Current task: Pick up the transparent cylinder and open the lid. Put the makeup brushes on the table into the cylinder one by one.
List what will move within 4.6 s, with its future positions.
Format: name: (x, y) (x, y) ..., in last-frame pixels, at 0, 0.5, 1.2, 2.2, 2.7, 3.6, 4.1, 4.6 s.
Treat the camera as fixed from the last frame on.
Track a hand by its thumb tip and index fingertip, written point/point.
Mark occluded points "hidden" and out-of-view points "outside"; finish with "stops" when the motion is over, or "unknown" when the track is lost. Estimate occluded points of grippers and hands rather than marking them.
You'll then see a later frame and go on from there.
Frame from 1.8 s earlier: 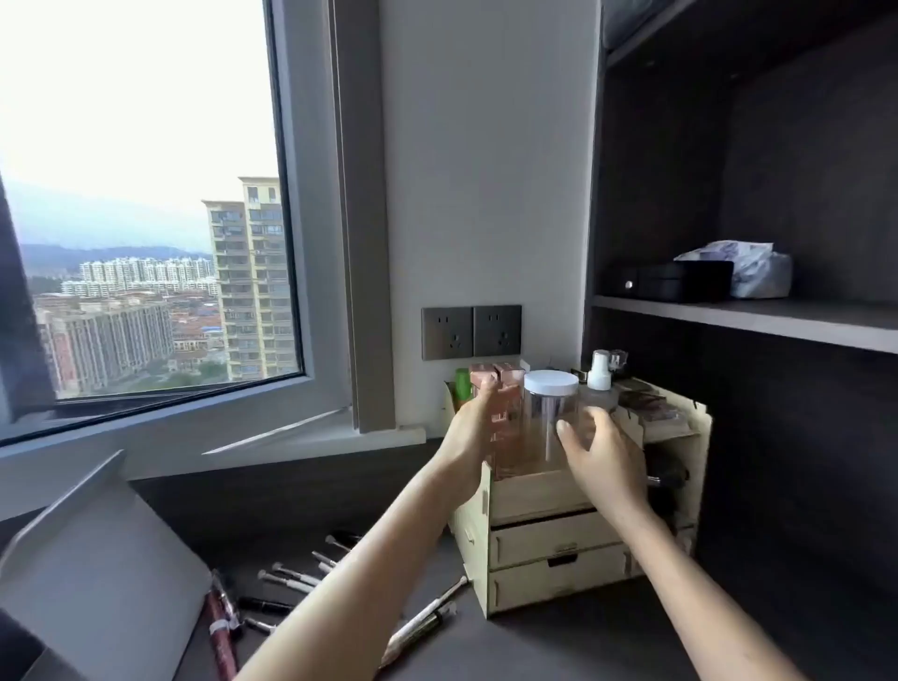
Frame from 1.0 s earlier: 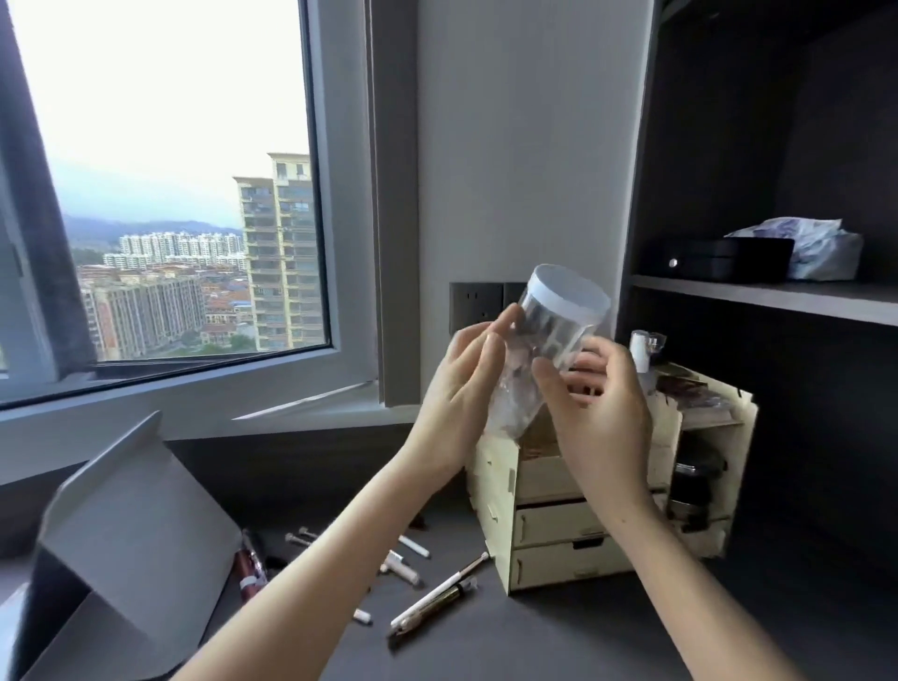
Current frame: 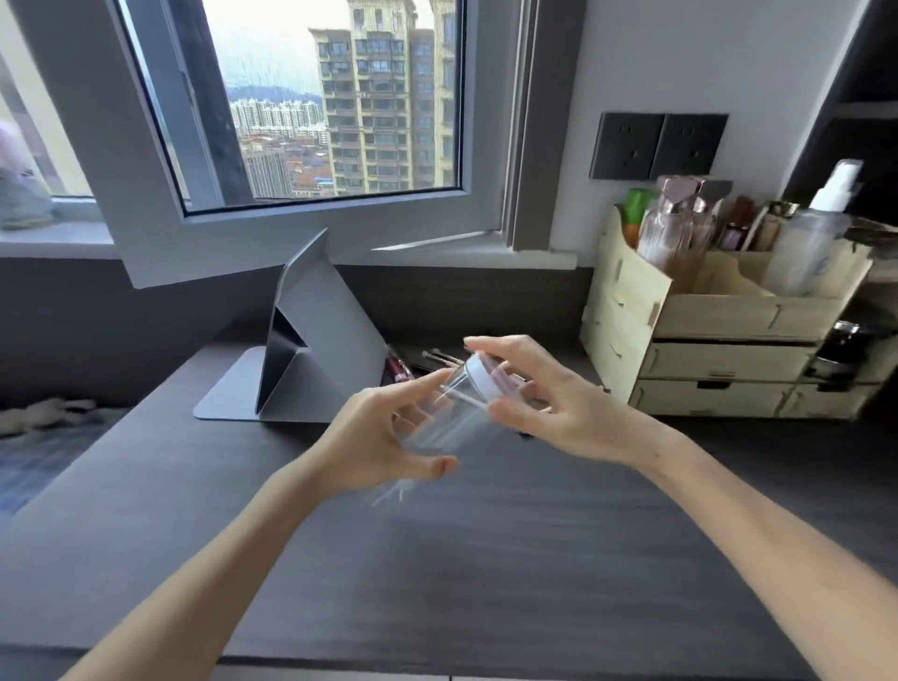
clear plastic cylinder jar: (432, 433) (446, 434) (396, 387) (422, 407) (434, 422) (421, 405) (421, 406) (377, 380)
white round lid: (490, 382) (519, 395) (600, 464) (579, 448) stops
gold makeup pen: (547, 423) (547, 423) (547, 423) (508, 337) (448, 441) (415, 431) stops
white makeup brush: (560, 409) (560, 409) (560, 409) (560, 409) (560, 409) (549, 382) (427, 432) (387, 410)
white makeup brush: (478, 405) (478, 405) (478, 405) (478, 405) (478, 405) (478, 405) (459, 396) (441, 389)
left hand: (459, 465)/(461, 361) (460, 474)/(475, 374) (431, 409)/(375, 344) (447, 442)/(404, 367) (439, 461)/(424, 383) (426, 439)/(407, 371) (430, 438)/(408, 373) (397, 407)/(350, 355)
right hand: (478, 400)/(462, 341) (503, 422)/(484, 357) (584, 436)/(580, 415) (505, 328)/(520, 291) (481, 415)/(479, 409) (590, 380)/(591, 383) (482, 387)/(467, 396) (463, 390)/(461, 387)

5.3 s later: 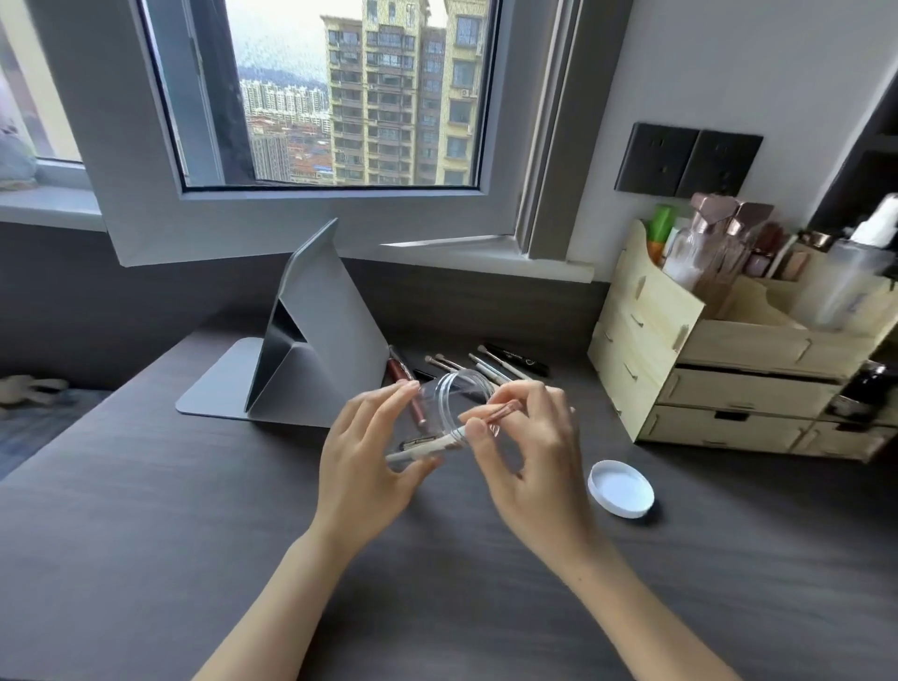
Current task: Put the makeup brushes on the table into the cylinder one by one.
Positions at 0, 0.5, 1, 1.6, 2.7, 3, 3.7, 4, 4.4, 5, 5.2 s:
clear plastic cylinder jar: (428, 417) (402, 396) (368, 379) (413, 405) (383, 386) (407, 404) (382, 387) (334, 372) (350, 375) (422, 416) (422, 416)
white makeup brush: (456, 434) (409, 425) hidden hidden hidden hidden hidden hidden hidden hidden hidden
black makeup pencil: (460, 389) (460, 389) (469, 377) (444, 400) (371, 408) (403, 427) (379, 402) (326, 392) (334, 393) (419, 433) (419, 433)
beige makeup pencil: (492, 374) (492, 374) (492, 374) hidden (526, 350) (562, 343) (396, 389) (345, 383) (358, 386) hidden hidden
red makeup tube: (410, 395) (410, 395) (410, 395) (410, 395) (410, 395) (410, 395) (410, 395) (403, 384) (432, 380) (465, 401) (446, 405)
left hand: (445, 451)/(415, 382) (422, 431)/(379, 364) (397, 410)/(341, 356) (428, 436)/(393, 374) (408, 423)/(357, 359) (427, 432)/(388, 366) (400, 421)/(353, 359) (376, 399)/(306, 356) (385, 406)/(320, 358) (431, 440)/(410, 378) (428, 443)/(410, 378)
right hand: (475, 415)/(466, 420) (488, 384)/(485, 380) (483, 387)/(486, 393) (438, 394)/(436, 404) (551, 384)/(554, 366) (496, 360)/(506, 351) (490, 344)/(484, 366) (403, 405)/(432, 400) (458, 412)/(459, 432) (515, 413)/(512, 401) (500, 418)/(489, 406)

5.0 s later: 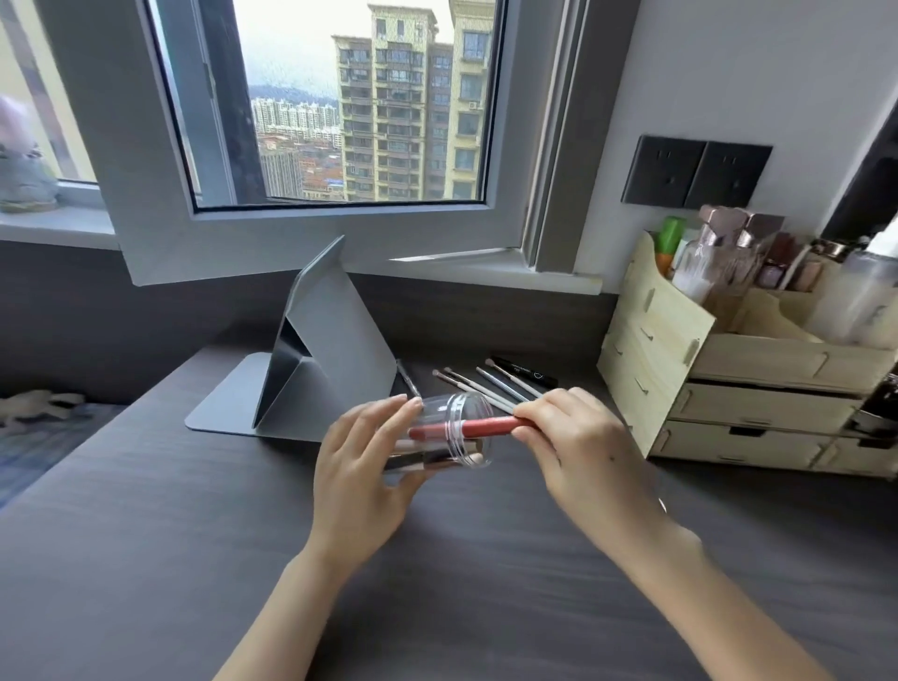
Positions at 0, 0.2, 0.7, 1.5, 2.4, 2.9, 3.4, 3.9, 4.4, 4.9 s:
clear plastic cylinder jar: (428, 434) (428, 434) (358, 394) (371, 398) (416, 422) (392, 406) (404, 412) (417, 425) (410, 426) (396, 411)
black makeup pencil: (421, 458) (421, 458) (352, 421) (361, 429) (401, 444) (376, 437) (388, 440) (403, 449) hidden hidden
red makeup tube: (466, 428) (447, 431) (379, 378) (382, 394) (429, 427) (408, 399) (423, 406) (429, 428) (416, 416) (403, 404)
gray makeup pen: (408, 381) (408, 381) (408, 381) (502, 361) (433, 421) (417, 388) (432, 395) hidden hidden hidden
black eyeliner pen: (525, 372) (525, 372) (525, 372) hidden hidden (525, 371) (524, 300) (521, 325) (408, 428) (385, 417)
left hand: (437, 458)/(415, 396) (435, 460)/(416, 396) (384, 426)/(325, 370) (396, 430)/(338, 372) (428, 459)/(391, 390) (410, 445)/(362, 382) (425, 448)/(376, 385) (435, 462)/(394, 394) (438, 465)/(397, 393) (418, 448)/(370, 385)
right hand: (521, 431)/(518, 419) (506, 436)/(495, 424) (452, 391)/(453, 403) (474, 381)/(476, 381) (512, 380)/(507, 385) (551, 383)/(558, 373) (515, 350)/(512, 345) (480, 283)/(453, 364) (423, 347)/(408, 350) (511, 384)/(519, 388)

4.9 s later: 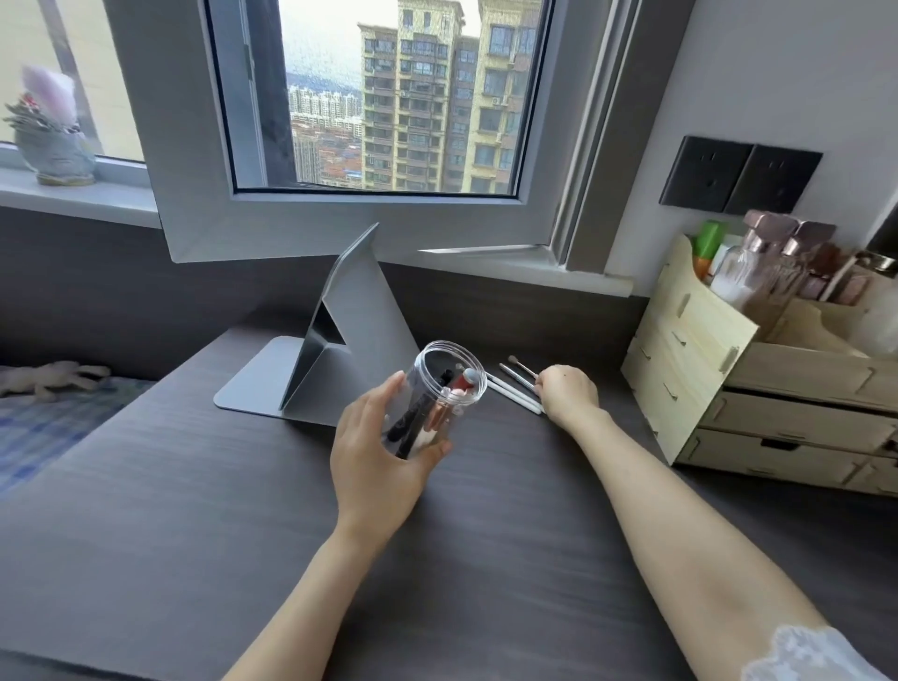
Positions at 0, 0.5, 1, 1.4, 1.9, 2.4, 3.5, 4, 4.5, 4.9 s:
clear plastic cylinder jar: (428, 402) (440, 410) (456, 430) (410, 392) (411, 393) (430, 401) (413, 394) (429, 403) (459, 431) (446, 415)
slim silver makeup pencil: (521, 379) (593, 321) (504, 395) (429, 381) hidden hidden hidden hidden hidden hidden
white makeup brush: (512, 395) (512, 395) (512, 395) (512, 395) (499, 387) (627, 331) (412, 405) hidden hidden hidden
white makeup brush: (516, 390) (516, 390) (516, 390) (516, 390) (516, 390) (516, 390) (484, 381) (592, 343) (488, 416) (442, 406)
white makeup brush: (525, 369) (525, 369) (525, 369) (525, 369) (525, 369) (525, 369) (525, 369) (525, 369) (525, 369) (550, 385)
left hand: (448, 440)/(403, 374) (455, 449)/(417, 379) (475, 469)/(442, 392) (443, 434)/(392, 373) (439, 432)/(389, 373) (447, 442)/(403, 378) (442, 434)/(390, 374) (449, 442)/(407, 376) (474, 461)/(445, 393) (458, 458)/(424, 388)
right hand: (536, 382)/(543, 387) (570, 325)/(584, 320) (486, 402)/(484, 405) (573, 377)/(559, 400) (537, 399)/(536, 393) (550, 343)/(559, 345) (508, 387)/(508, 381) (576, 345)/(581, 345) (491, 410)/(489, 407) (582, 383)/(574, 412)

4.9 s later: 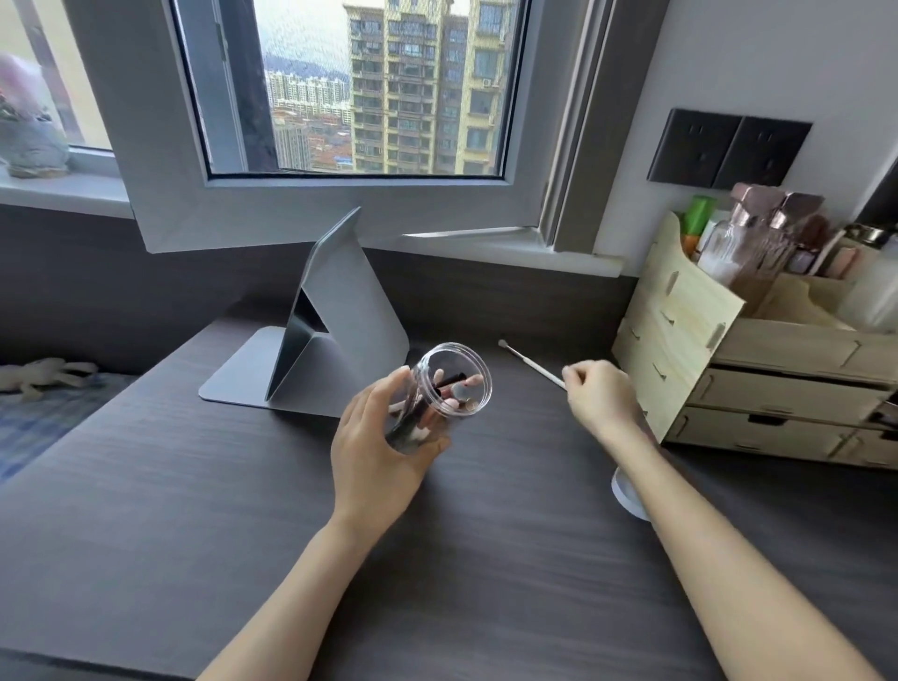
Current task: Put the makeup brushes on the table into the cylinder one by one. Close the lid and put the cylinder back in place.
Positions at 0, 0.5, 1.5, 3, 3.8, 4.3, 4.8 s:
clear plastic cylinder jar: (431, 400) (423, 397) (437, 402) (494, 489) (528, 448) (823, 261) (882, 262)
white round lid: (631, 493) (631, 493) (631, 493) (555, 381) (582, 357) outside outside
white makeup brush: (536, 366) (561, 340) (446, 402) hidden hidden hidden hidden
left hand: (444, 442)/(408, 374) (434, 439)/(397, 372) (455, 449)/(415, 377) (508, 490)/(529, 433) (572, 469)/(533, 393) (767, 329)/(785, 212) (775, 300)/(855, 233)
right hand: (570, 364)/(562, 394) (553, 383)/(551, 392) (563, 349)/(555, 365) (581, 379)/(542, 362) (554, 342)/(529, 313) (830, 237)/outside (863, 257)/outside

